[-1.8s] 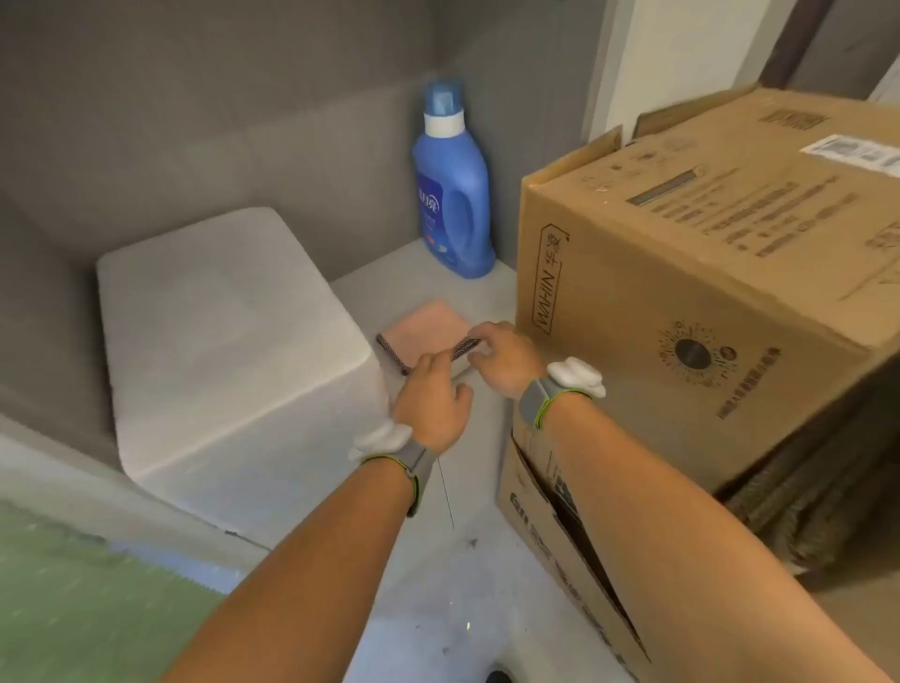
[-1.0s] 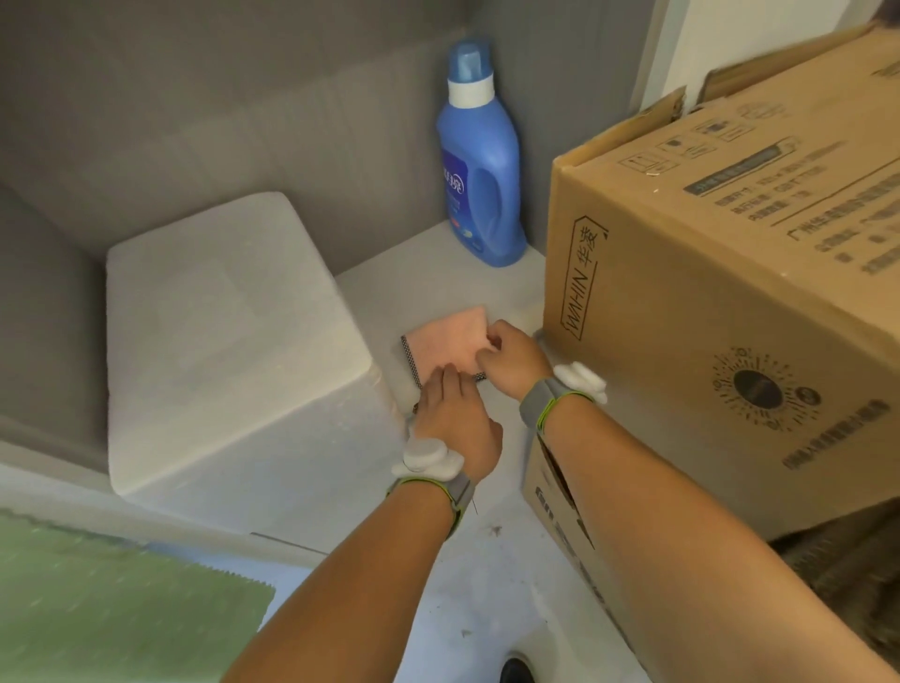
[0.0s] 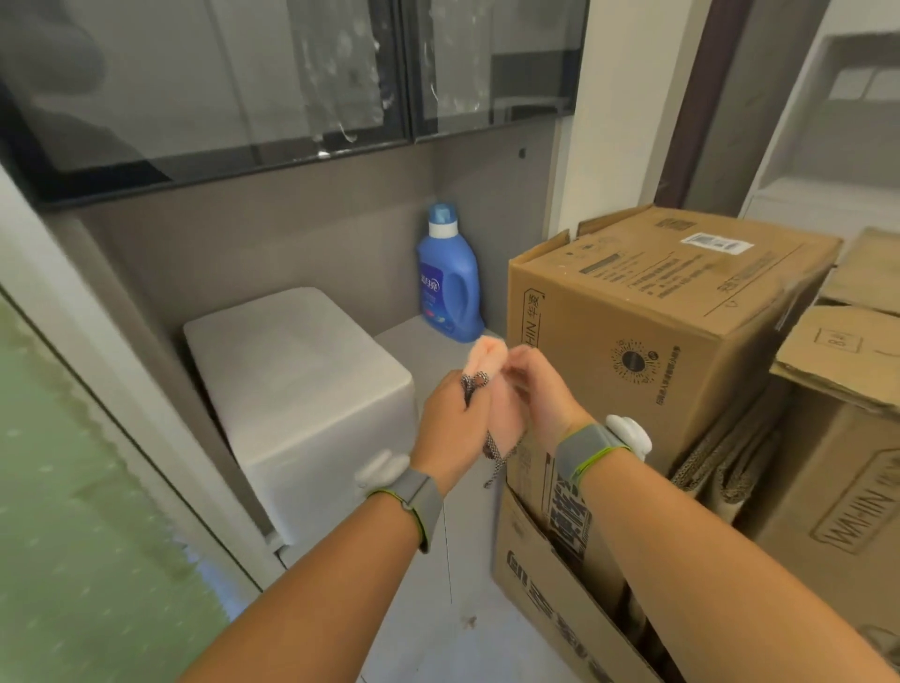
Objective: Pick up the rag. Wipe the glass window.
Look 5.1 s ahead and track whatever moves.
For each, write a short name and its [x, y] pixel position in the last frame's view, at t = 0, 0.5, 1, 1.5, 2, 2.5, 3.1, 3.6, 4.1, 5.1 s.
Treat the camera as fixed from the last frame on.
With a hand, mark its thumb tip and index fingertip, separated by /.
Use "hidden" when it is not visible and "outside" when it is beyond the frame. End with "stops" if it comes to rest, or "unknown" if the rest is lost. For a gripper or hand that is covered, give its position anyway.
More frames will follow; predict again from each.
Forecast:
pink cleaning rag: [494, 390] [412, 338] [264, 202] [264, 165] [281, 166] [283, 162] [339, 145] [430, 152] [486, 122] [487, 131]
left hand: [474, 389]/[489, 377] [366, 299]/[384, 300] [210, 164]/[213, 155] [193, 165]/[171, 159] [205, 174]/[185, 169] [221, 194]/[190, 180] [283, 190]/[266, 187] [362, 194]/[345, 198] [379, 195]/[362, 200] [383, 199]/[360, 212]
right hand: [503, 364]/[497, 370] [435, 286]/[455, 289] [255, 273]/[291, 156] [260, 264]/[253, 180] [251, 251]/[242, 177] [287, 237]/[259, 154] [357, 225]/[327, 136] [448, 223]/[449, 123] [464, 170]/[501, 102] [470, 181]/[508, 122]

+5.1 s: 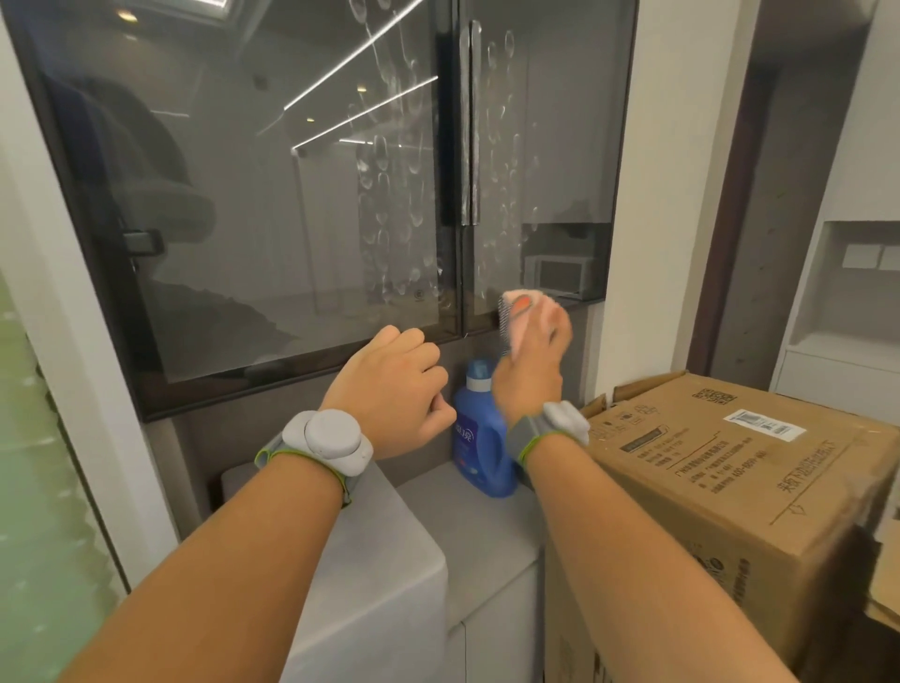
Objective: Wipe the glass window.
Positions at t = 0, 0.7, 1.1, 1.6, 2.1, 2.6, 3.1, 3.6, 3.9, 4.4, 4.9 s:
pink cleaning rag: [526, 318] [474, 308] [404, 302] [352, 225] [378, 244] [362, 223] [350, 204] [370, 204] [396, 223] [386, 178] [333, 138]
left hand: [434, 392]/[411, 403] [449, 392]/[419, 405] [353, 339]/[332, 338] [301, 238]/[293, 180] [308, 245]/[296, 182] [303, 239]/[289, 176] [298, 236]/[283, 175] [292, 202]/[286, 143] [266, 167]/[251, 94] [258, 163]/[248, 102] [231, 147]/[231, 105]
right hand: [510, 359]/[545, 312] [457, 347]/[479, 289] [375, 354]/[397, 288] [320, 287]/[342, 214] [336, 266]/[367, 204] [304, 253]/[336, 186] [296, 248]/[306, 173] [332, 252]/[340, 170] [359, 220]/[398, 171] [348, 192]/[383, 125] [279, 179]/[300, 86]

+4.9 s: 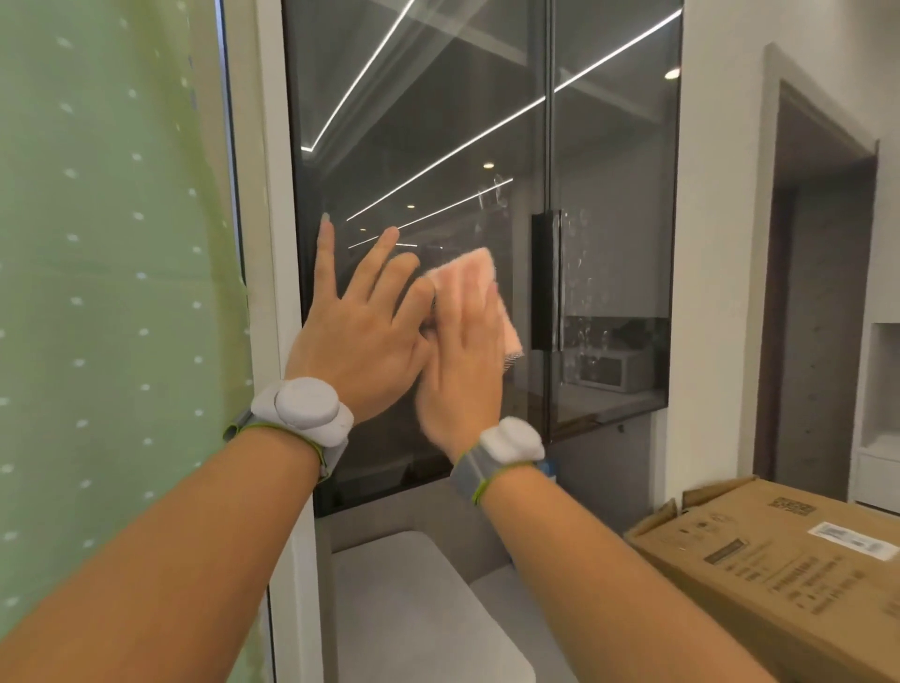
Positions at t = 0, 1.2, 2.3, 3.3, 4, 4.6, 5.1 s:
pink cleaning rag: [472, 300] [465, 150] [512, 306] [493, 268] [469, 309] [492, 406] [576, 403]
left hand: [411, 313]/[411, 284] [387, 280]/[382, 263] [402, 286]/[389, 270] [430, 293]/[395, 236] [426, 290]/[405, 251] [474, 335]/[457, 294] [498, 327]/[493, 271]
right hand: [430, 328]/[453, 268] [445, 165]/[458, 108] [485, 305]/[514, 265] [467, 285]/[485, 234] [425, 336]/[435, 280] [452, 441]/[448, 390] [552, 414]/[577, 374]

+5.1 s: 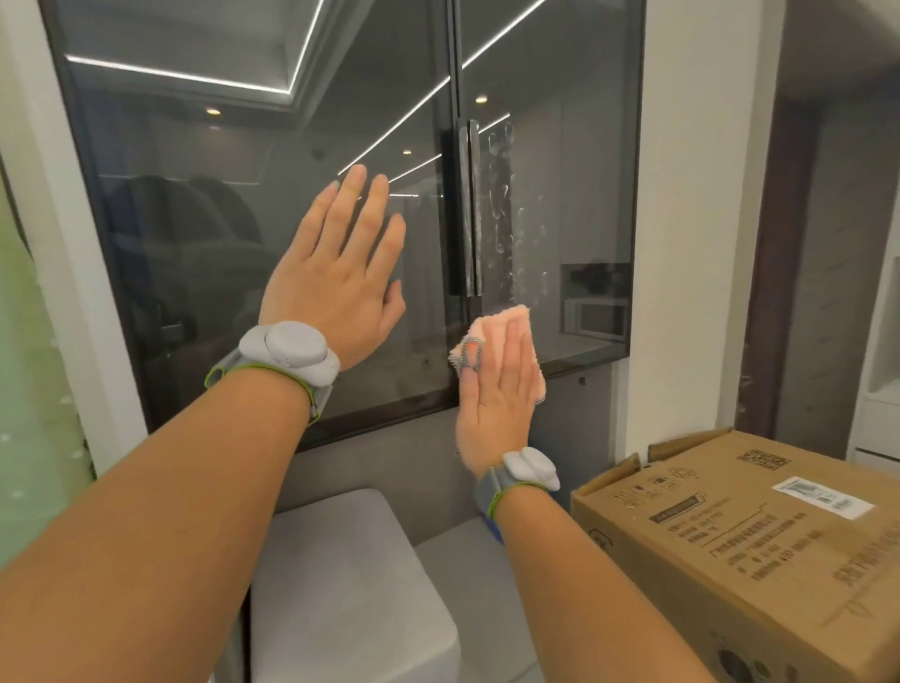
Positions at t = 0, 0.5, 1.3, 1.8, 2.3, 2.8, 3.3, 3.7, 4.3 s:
pink cleaning rag: [501, 355] [542, 287] [516, 307] [521, 291] [518, 316] [522, 306] [524, 208] [570, 233] [511, 88]
left hand: [392, 270]/[382, 201] [399, 272]/[395, 207] [396, 273]/[403, 220] [398, 272]/[401, 227] stops
right hand: [474, 368]/[501, 322] [517, 287]/[542, 252] [514, 298]/[525, 281] [485, 311]/[506, 258] [486, 326]/[514, 279] [492, 337]/[507, 284] [497, 243]/[493, 194] [545, 240]/[573, 220] [482, 121]/[485, 68]

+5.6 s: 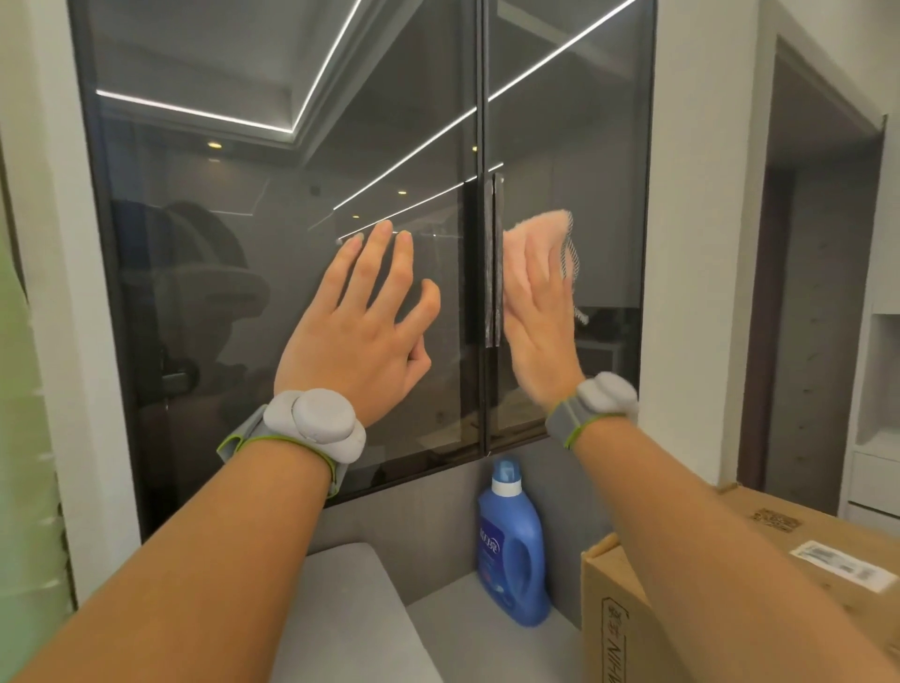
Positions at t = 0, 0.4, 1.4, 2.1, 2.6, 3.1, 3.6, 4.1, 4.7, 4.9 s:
pink cleaning rag: [540, 262] [554, 192] [555, 242] [585, 259] [481, 216] [478, 193] [483, 207] [486, 243] [484, 306] [486, 278]
right hand: [511, 295]/[516, 242] [529, 202]/[536, 160] [529, 252]/[548, 215] [581, 245]/[601, 212] [468, 251]/[481, 180] [493, 200]/[507, 151] [455, 248]/[478, 182] [465, 278]/[484, 217] [456, 336]/[483, 274] [461, 307]/[482, 249]

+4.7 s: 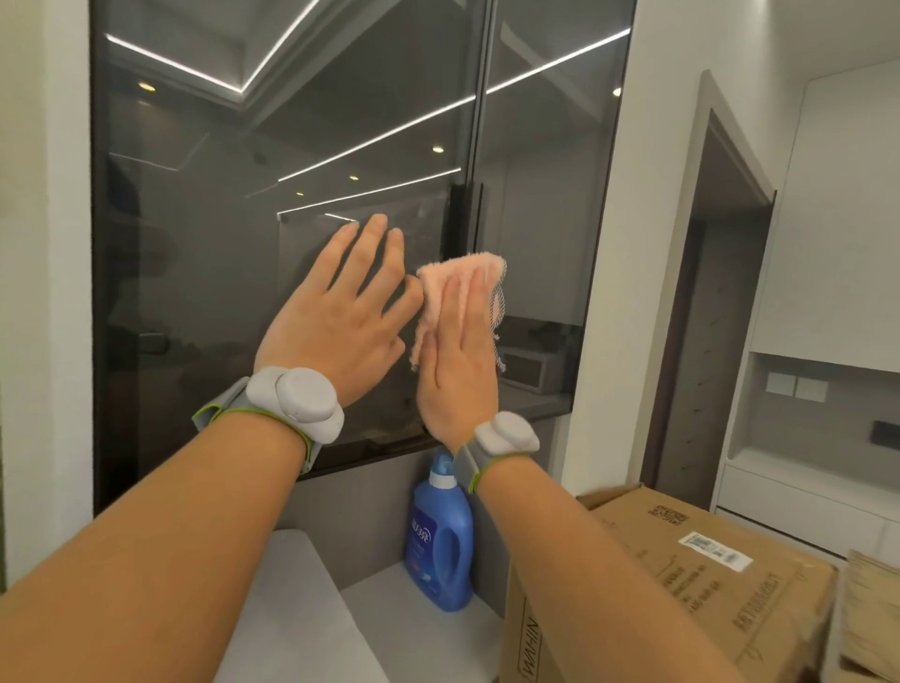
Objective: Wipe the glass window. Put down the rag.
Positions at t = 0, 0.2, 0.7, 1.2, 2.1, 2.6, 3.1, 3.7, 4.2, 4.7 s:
pink cleaning rag: [460, 303] [464, 277] [458, 292] [511, 252] [470, 278] hidden hidden [464, 507] [474, 671] outside
left hand: [399, 316]/[404, 266] [396, 317]/[401, 268] [396, 316]/[398, 267] [396, 315]/[399, 270] [396, 319]/[399, 270] [397, 318]/[401, 272] [397, 317]/[401, 273] [419, 404]/[406, 359] [473, 642]/[461, 636] outside
right hand: [431, 328]/[462, 274] [438, 302]/[462, 251] [434, 320]/[458, 268] [531, 252]/[544, 239] [451, 318]/[486, 269] [459, 255]/[501, 217] [433, 338]/[481, 300] [472, 529]/[463, 438] [465, 656]/[485, 554] outside

